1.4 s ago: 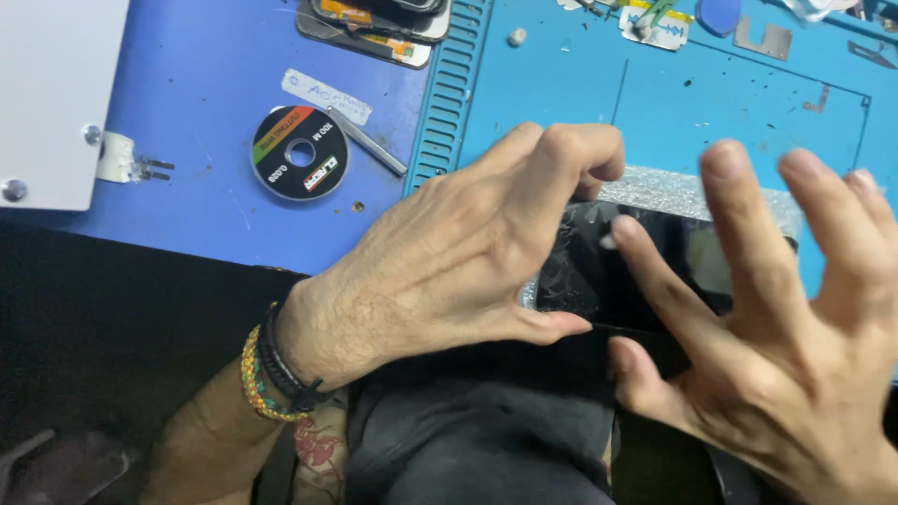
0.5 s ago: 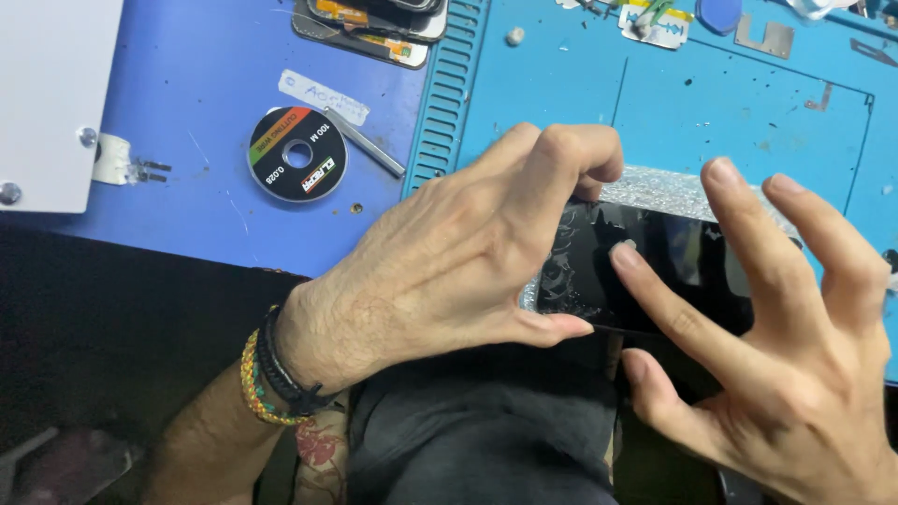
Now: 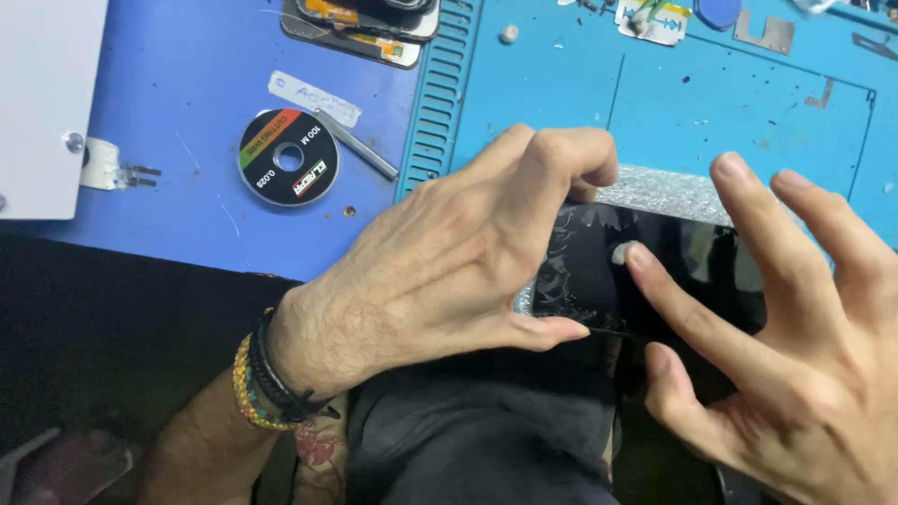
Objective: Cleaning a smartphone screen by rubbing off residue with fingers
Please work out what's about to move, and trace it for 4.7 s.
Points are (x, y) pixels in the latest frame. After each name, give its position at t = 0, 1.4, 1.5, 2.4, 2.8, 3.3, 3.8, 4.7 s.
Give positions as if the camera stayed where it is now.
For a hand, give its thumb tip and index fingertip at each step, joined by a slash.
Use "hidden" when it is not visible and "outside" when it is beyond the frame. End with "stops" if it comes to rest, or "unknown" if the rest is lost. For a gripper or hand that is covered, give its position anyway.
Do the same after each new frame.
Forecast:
small whitish ball of glue residue: (620, 254) (628, 247) (623, 220) (620, 219) (614, 220) stops
right hand: (656, 333)/(634, 257) (630, 347)/(644, 241) (612, 314)/(638, 201) (632, 281)/(634, 209) (644, 284)/(630, 220) (634, 292)/(636, 217) (624, 279)/(635, 199) (615, 295)/(632, 216)

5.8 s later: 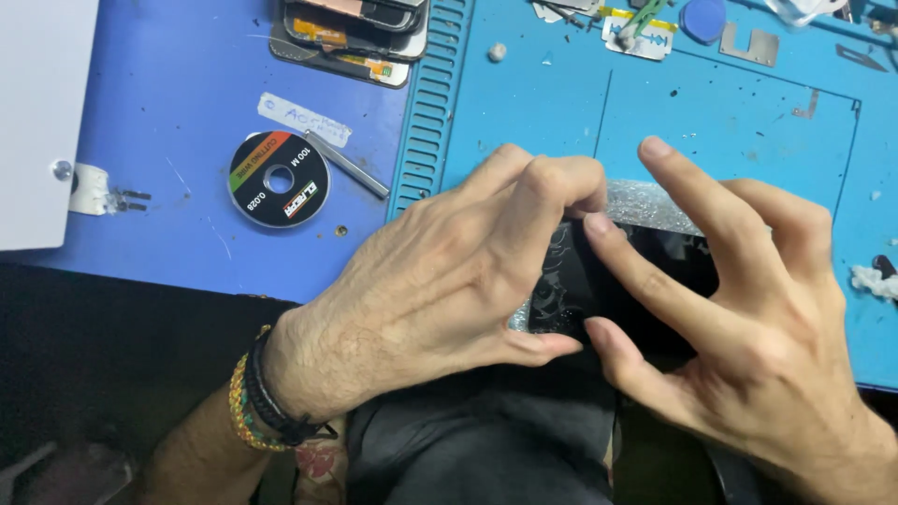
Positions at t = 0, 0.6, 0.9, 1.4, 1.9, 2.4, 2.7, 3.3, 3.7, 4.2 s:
small whitish ball of glue residue: hidden (624, 239) (615, 237) (614, 242) (613, 242) (618, 238) (625, 242) (637, 249) (633, 252) (631, 258)
right hand: (596, 310)/(593, 223) (629, 311)/(629, 233) (639, 310)/(631, 232) (650, 325)/(630, 246) (665, 332)/(628, 249) (699, 330)/(696, 245) (649, 324)/(632, 254) (650, 323)/(640, 244) (668, 317)/(648, 252) (672, 325)/(643, 259)

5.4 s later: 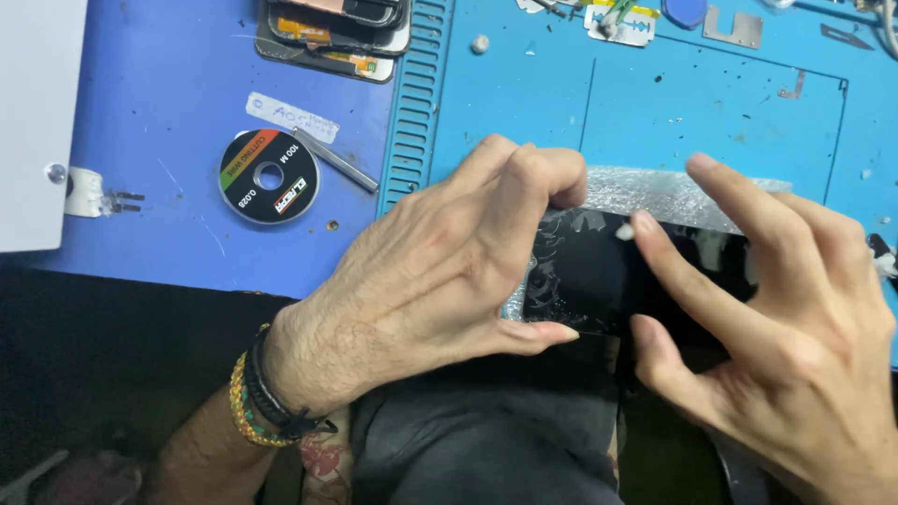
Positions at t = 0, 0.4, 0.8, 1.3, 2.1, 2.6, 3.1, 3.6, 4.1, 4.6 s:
small whitish ball of glue residue: (624, 231) (622, 221) (643, 247) (634, 235) hidden hidden hidden (632, 231) (652, 227) (648, 226)
right hand: (643, 306)/(642, 225) (627, 283)/(634, 207) (711, 324)/(717, 240) (656, 317)/(625, 248) (655, 292)/(625, 225) (659, 285)/(624, 217) (690, 286)/(639, 222) (686, 294)/(635, 230) (709, 298)/(661, 233) (710, 293)/(656, 229)

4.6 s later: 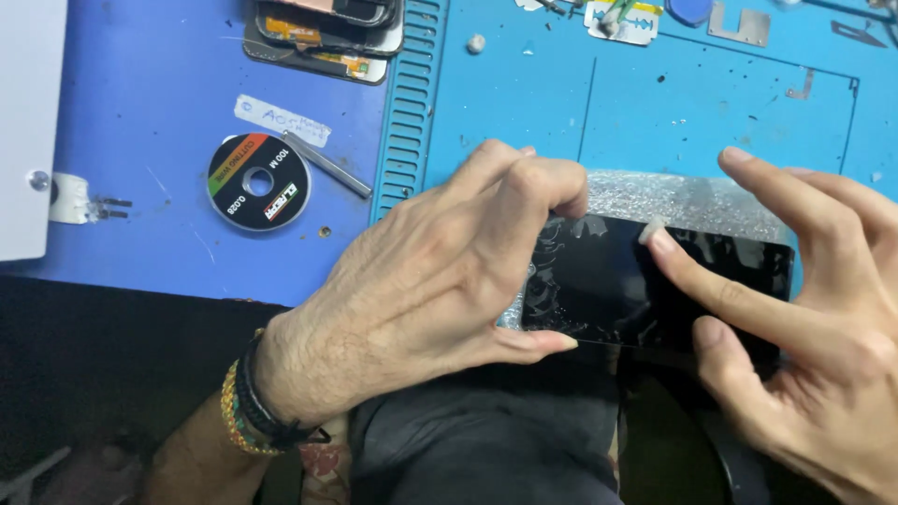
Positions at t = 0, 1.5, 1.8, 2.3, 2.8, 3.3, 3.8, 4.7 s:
black smartphone screen: (657, 286) (642, 285) (642, 281) (631, 278) (629, 278) (628, 282) (637, 284) (627, 283)
small whitish ball of glue residue: (650, 231) (626, 235) (619, 234) (607, 233) (594, 231) (591, 228) (588, 227) (592, 233)
left hand: (560, 363)/(559, 208) (559, 371)/(587, 175) (567, 368)/(569, 193) (560, 360)/(554, 204) (563, 369)/(559, 198) (565, 366)/(552, 201) (561, 362)/(558, 198) (562, 369)/(550, 210)
right hand: (713, 303)/(657, 235) (649, 298)/(634, 237) (601, 282)/(579, 218) (604, 286)/(588, 228) (628, 293)/(602, 236) (635, 301)/(601, 237) (614, 308)/(594, 227) (638, 319)/(597, 245)

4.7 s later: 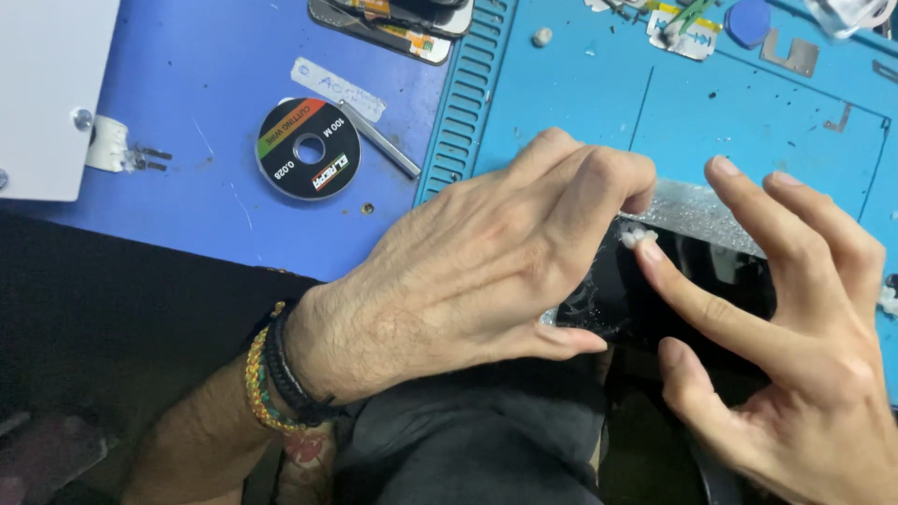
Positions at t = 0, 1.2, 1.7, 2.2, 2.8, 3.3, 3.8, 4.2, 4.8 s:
black smartphone screen: (679, 288) (691, 290) (686, 289) (692, 289) (689, 290) (698, 289) (730, 316) (771, 320) (781, 321)
small whitish ball of glue residue: (636, 237) (631, 226) (641, 226) (634, 229) (625, 233) (646, 238) (670, 245) hidden hidden
left hand: (592, 369)/(619, 208) (598, 360)/(624, 212) (592, 360)/(615, 219) (594, 341)/(622, 222) (596, 356)/(621, 215) (598, 353)/(624, 216) (612, 370)/(632, 223) (641, 370)/(676, 214) (634, 363)/(672, 223)
right hand: (676, 325)/(646, 248) (650, 295)/(645, 215) (671, 299)/(675, 213) (618, 300)/(627, 220) (648, 334)/(633, 241) (653, 323)/(626, 238) (702, 348)/(684, 256) (698, 326)/(702, 226) (670, 329)/(665, 235)

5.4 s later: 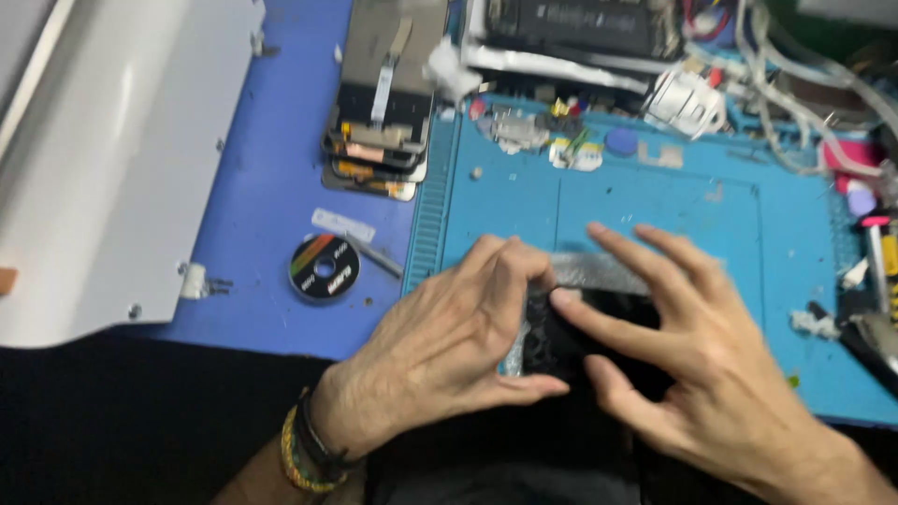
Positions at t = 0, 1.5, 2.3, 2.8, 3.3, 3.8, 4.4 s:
black smartphone screen: (622, 337) (589, 327) (586, 328) (589, 329) stops
left hand: (558, 390)/(536, 276) (542, 388)/(527, 286) (548, 391)/(524, 285) (545, 394)/(526, 287) stops
right hand: (592, 366)/(557, 299) (581, 352)/(553, 295) (594, 341)/(566, 299) (602, 340)/(574, 296) (601, 337)/(569, 295) (575, 342)/(551, 294) (583, 339)/(558, 294)

